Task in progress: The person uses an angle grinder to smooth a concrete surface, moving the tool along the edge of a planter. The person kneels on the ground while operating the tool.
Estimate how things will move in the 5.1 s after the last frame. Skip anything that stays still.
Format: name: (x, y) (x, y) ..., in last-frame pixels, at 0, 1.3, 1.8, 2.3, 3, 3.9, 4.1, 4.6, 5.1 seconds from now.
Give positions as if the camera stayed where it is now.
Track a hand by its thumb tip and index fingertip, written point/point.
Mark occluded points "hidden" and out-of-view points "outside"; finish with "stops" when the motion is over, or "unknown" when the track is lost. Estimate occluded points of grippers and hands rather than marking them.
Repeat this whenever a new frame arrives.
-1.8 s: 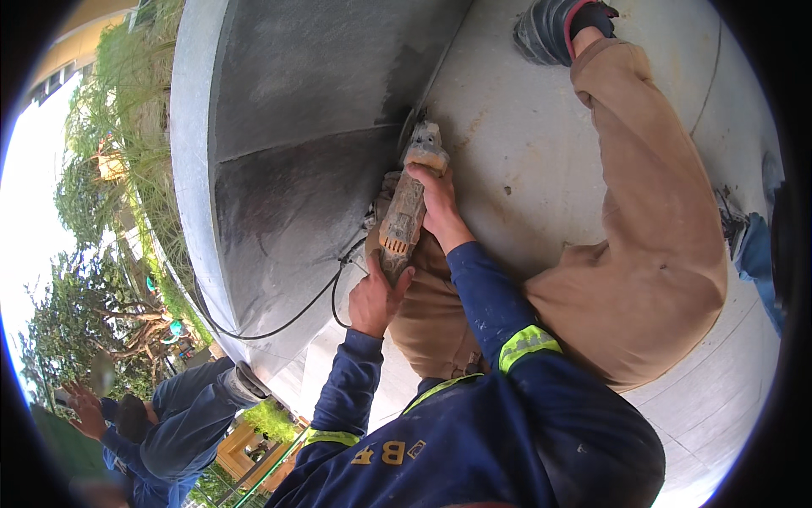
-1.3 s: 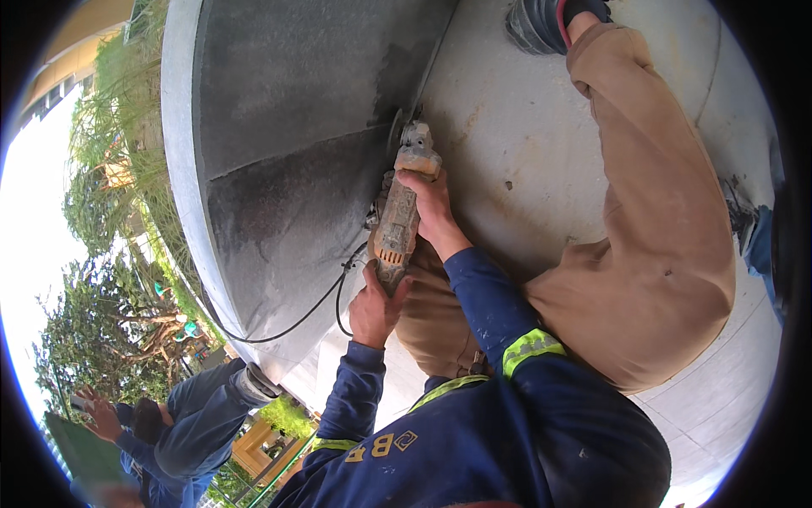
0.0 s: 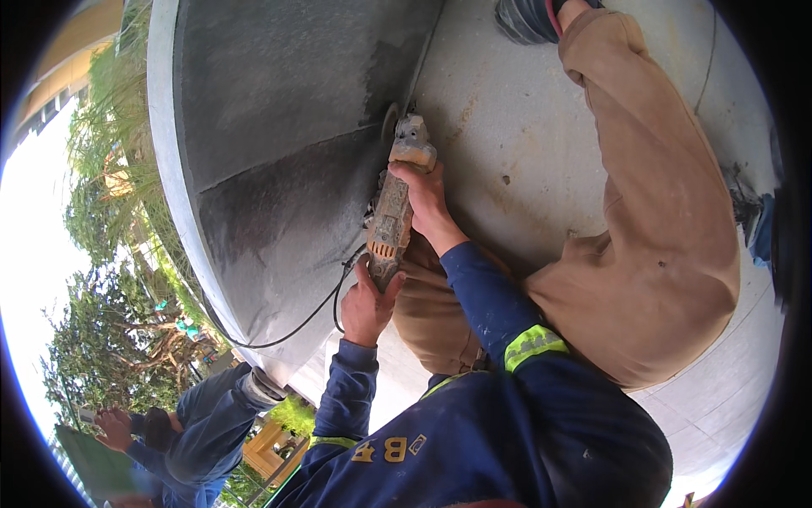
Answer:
dusty orange corded angle grinder: (395, 199) (390, 202) (394, 192) (392, 197) (391, 194) (396, 174) (393, 183) (396, 186) (402, 182)
right hand: (390, 165)/(414, 158) (387, 171)/(403, 165) (389, 162)/(405, 155) (387, 163)/(407, 158) (389, 161)/(407, 155) (392, 144)/(410, 137) (390, 150)/(413, 142) (392, 155)/(411, 150) (397, 153)/(415, 149)

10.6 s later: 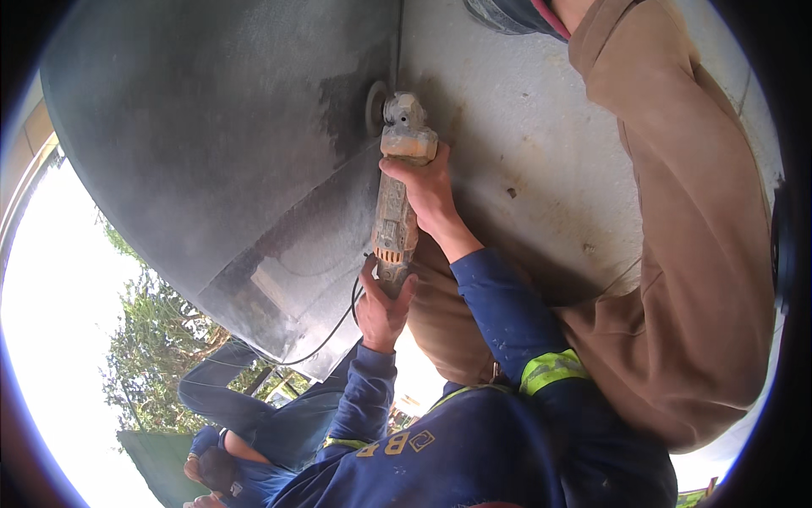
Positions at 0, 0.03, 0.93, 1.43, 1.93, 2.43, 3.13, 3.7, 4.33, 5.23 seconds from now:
dusty orange corded angle grinder: (397, 189) (398, 189) (397, 186) (398, 181) (397, 177) stops
left hand: (415, 278)/(372, 259) (414, 279)/(372, 259) (402, 286)/(367, 254) (401, 282)/(370, 248) (405, 275)/(368, 241) (396, 280)/(363, 245) stops
right hand: (387, 162)/(417, 142) (386, 161)/(417, 143) (386, 157)/(417, 141) (386, 156)/(417, 135) (383, 155)/(414, 135) (379, 156)/(411, 138) (379, 155)/(411, 139) (383, 148)/(413, 135) stops

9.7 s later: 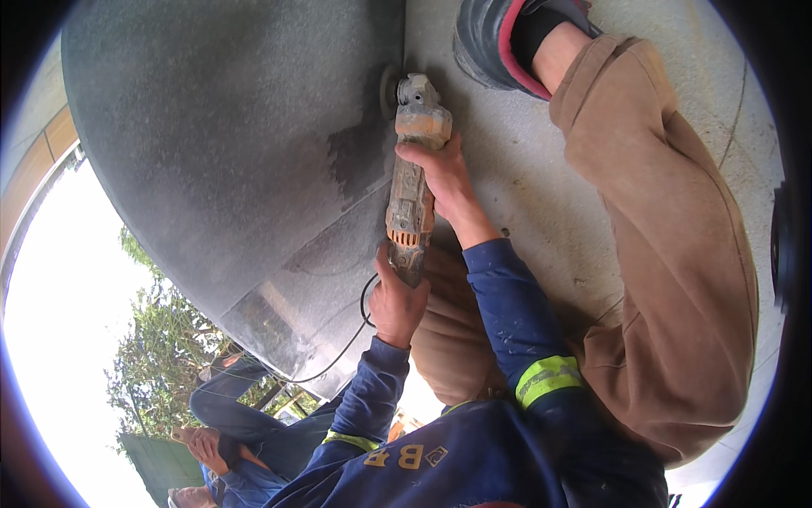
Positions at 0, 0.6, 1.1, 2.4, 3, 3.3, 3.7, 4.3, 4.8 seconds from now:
dusty orange corded angle grinder: (414, 170) (413, 170) (414, 172) (414, 171) (415, 173) (414, 181) (415, 178) (389, 203) (391, 197)
left hand: (418, 281)/(382, 244) (417, 278)/(381, 243) (420, 279)/(382, 244) (421, 281)/(384, 245) (422, 280)/(386, 246) (422, 287)/(386, 253) (421, 287)/(385, 250) (402, 306)/(362, 274) (403, 298)/(365, 266)
right hand: (401, 145)/(428, 132) (400, 146)/(425, 130) (401, 146)/(425, 132) (401, 149)/(424, 131) (402, 149)/(426, 132) (401, 156)/(424, 139) (402, 152)/(425, 136) (372, 185)/(403, 160) (375, 180)/(408, 160)

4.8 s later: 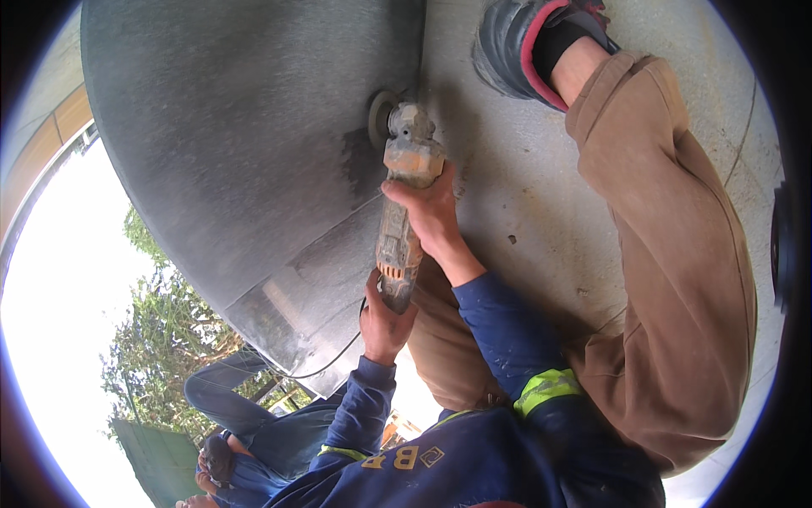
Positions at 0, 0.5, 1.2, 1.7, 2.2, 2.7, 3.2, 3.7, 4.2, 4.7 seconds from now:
dusty orange corded angle grinder: (403, 199) (401, 196) (390, 213) (402, 200) (402, 210) (397, 214) stops
right hand: (389, 181)/(423, 162) (386, 178)/(420, 158) (374, 197)/(411, 174) (386, 182)/(420, 164) (385, 190)/(420, 173) (381, 194)/(418, 176) stops

